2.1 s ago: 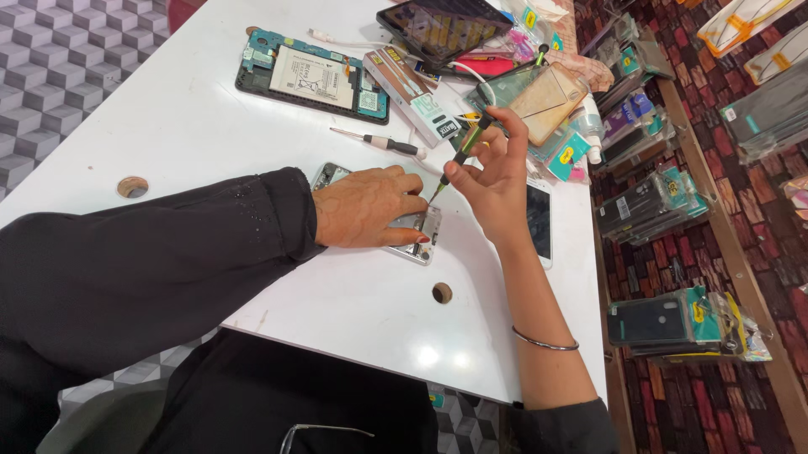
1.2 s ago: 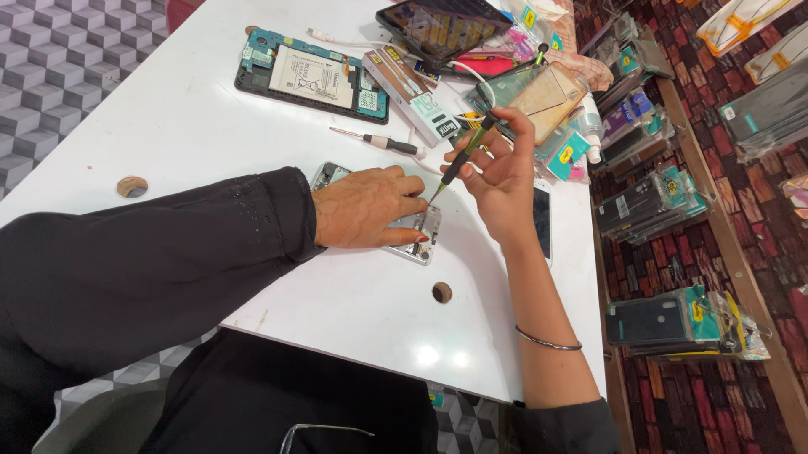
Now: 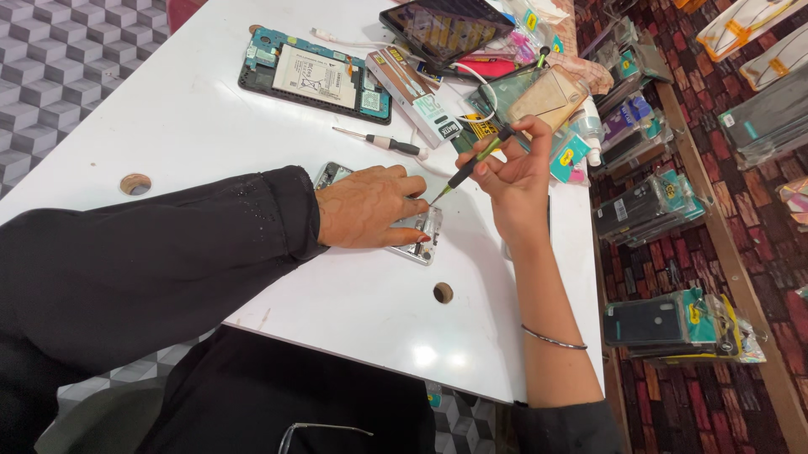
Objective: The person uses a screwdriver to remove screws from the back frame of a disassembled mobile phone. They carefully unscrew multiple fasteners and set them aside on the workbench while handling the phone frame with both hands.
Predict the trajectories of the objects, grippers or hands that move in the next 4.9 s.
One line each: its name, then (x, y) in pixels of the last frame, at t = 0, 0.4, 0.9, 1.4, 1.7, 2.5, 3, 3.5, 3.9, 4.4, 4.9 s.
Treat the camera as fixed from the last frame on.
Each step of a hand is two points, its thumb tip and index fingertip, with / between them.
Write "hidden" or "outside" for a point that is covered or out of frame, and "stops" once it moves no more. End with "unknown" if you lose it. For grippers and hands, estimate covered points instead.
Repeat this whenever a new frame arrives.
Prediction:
green and black screwdriver: (475, 161) (478, 164) (478, 161) (482, 161) (485, 157) (448, 204) (443, 206) (465, 194) (477, 191) (484, 143) (453, 163)
left hand: (419, 244)/(419, 214) (419, 243)/(420, 214) (418, 243)/(419, 214) (418, 245)/(427, 212) (421, 263)/(426, 194) (360, 261)/(361, 181) (350, 260)/(360, 181) (351, 261)/(363, 182) (353, 264)/(366, 183) stops
right hand: (473, 165)/(514, 125) (476, 163)/(516, 128) (474, 159)/(516, 126) (485, 159)/(521, 127) (474, 168)/(482, 130) (436, 217)/(443, 188) (431, 225)/(438, 185) (464, 200)/(471, 181) (467, 199)/(476, 176) (490, 140)/(523, 119) (463, 149)/(489, 132)

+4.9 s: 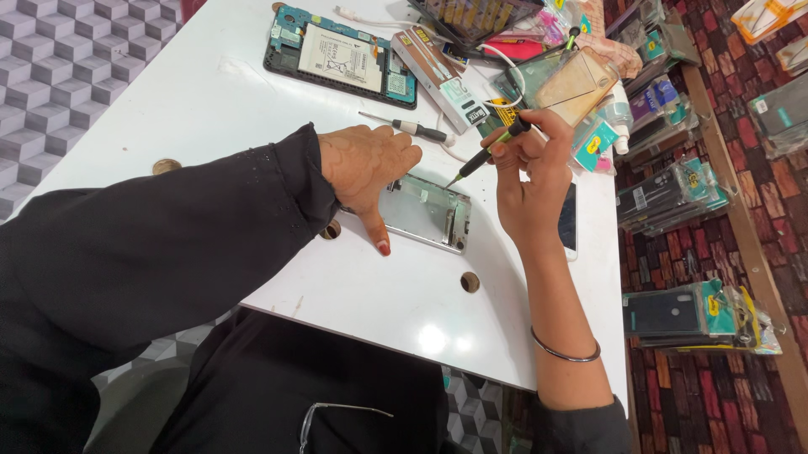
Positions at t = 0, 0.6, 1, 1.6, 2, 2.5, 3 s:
green and black screwdriver: (487, 151) (487, 151) (487, 150) (466, 144) (481, 143) stops
left hand: (380, 257)/(393, 175) (381, 258)/(395, 174) (381, 259)/(395, 176) (379, 256)/(399, 167) (344, 223)/(389, 162) (334, 219)/(387, 166) (333, 214)/(389, 164)
right hand: (498, 137)/(526, 119) (497, 138)/(528, 116) (498, 138)/(526, 118) (447, 163)/(492, 105) (464, 159)/(518, 103) (483, 159)/(526, 102) (485, 158)/(534, 103)

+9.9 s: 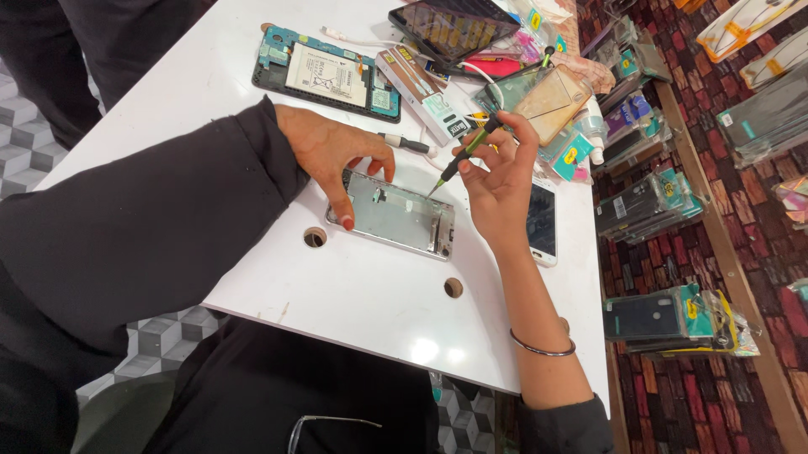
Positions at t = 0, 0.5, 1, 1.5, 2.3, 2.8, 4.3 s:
green and black screwdriver: (465, 154) (464, 157) (469, 152) (467, 154) (470, 157) (470, 159) (486, 152)
left hand: (345, 230)/(379, 179) (375, 258)/(420, 205) (396, 254)/(425, 201) (399, 251)/(416, 201) (398, 253)/(416, 196) (398, 255)/(419, 197) (405, 257)/(422, 203)
right hand: (460, 166)/(501, 115) (460, 162)/(496, 120) (471, 157)/(502, 120) (467, 163)/(503, 118) (468, 168)/(506, 123) (468, 167)/(507, 123) (480, 159)/(525, 122)

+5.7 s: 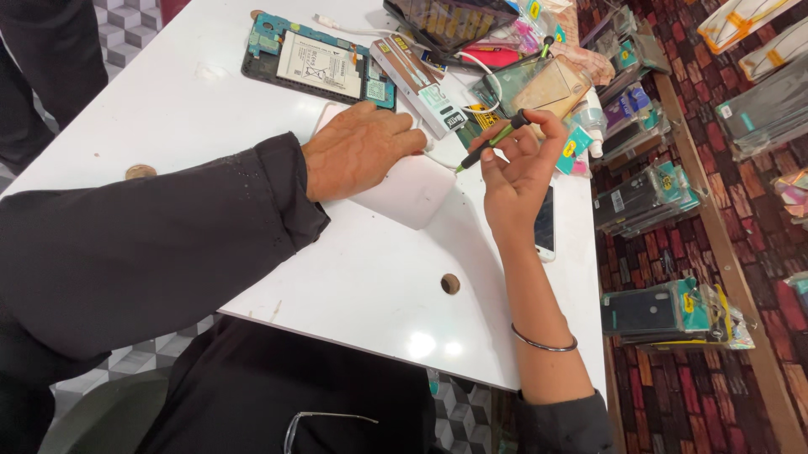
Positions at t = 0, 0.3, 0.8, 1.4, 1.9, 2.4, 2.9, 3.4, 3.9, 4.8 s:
green and black screwdriver: (491, 143) (499, 157) (408, 201) (379, 216) (380, 213) (448, 183) (508, 124) (512, 132) (457, 147) (445, 156)
silver phone frame with white back: (384, 172) (381, 145) (365, 76) (365, 110) (370, 111) (377, 135) (384, 187) (390, 207) stops
left hand: (395, 155)/(414, 150) (408, 202)/(406, 111) (382, 89)/(383, 78) (374, 115)/(396, 115) (375, 120)/(397, 122) (380, 149)/(407, 140) (390, 214)/(419, 200) (398, 250)/(414, 226) (390, 251)/(387, 183) (397, 252)/(394, 184)
right hand: (484, 155)/(527, 115) (498, 173)/(528, 107) (386, 218)/(387, 201) (374, 224)/(371, 208) (373, 222)/(368, 205) (451, 195)/(454, 188) (510, 138)/(508, 112) (507, 127)/(548, 112) (460, 143)/(499, 124) (433, 154)/(478, 127)

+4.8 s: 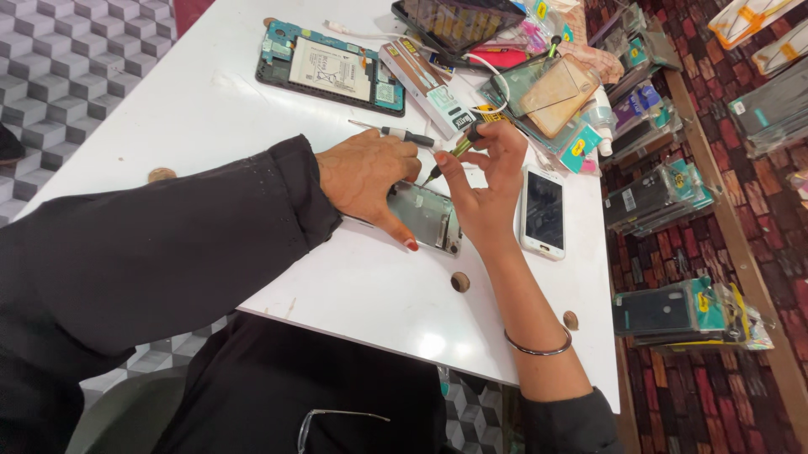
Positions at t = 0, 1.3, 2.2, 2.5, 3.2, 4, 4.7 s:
right hand: (440, 154)/(484, 126) (462, 159)/(498, 121) (454, 162)/(495, 126) (464, 161)/(496, 123) (450, 161)/(495, 116) (459, 164)/(495, 114) (450, 163)/(490, 115)

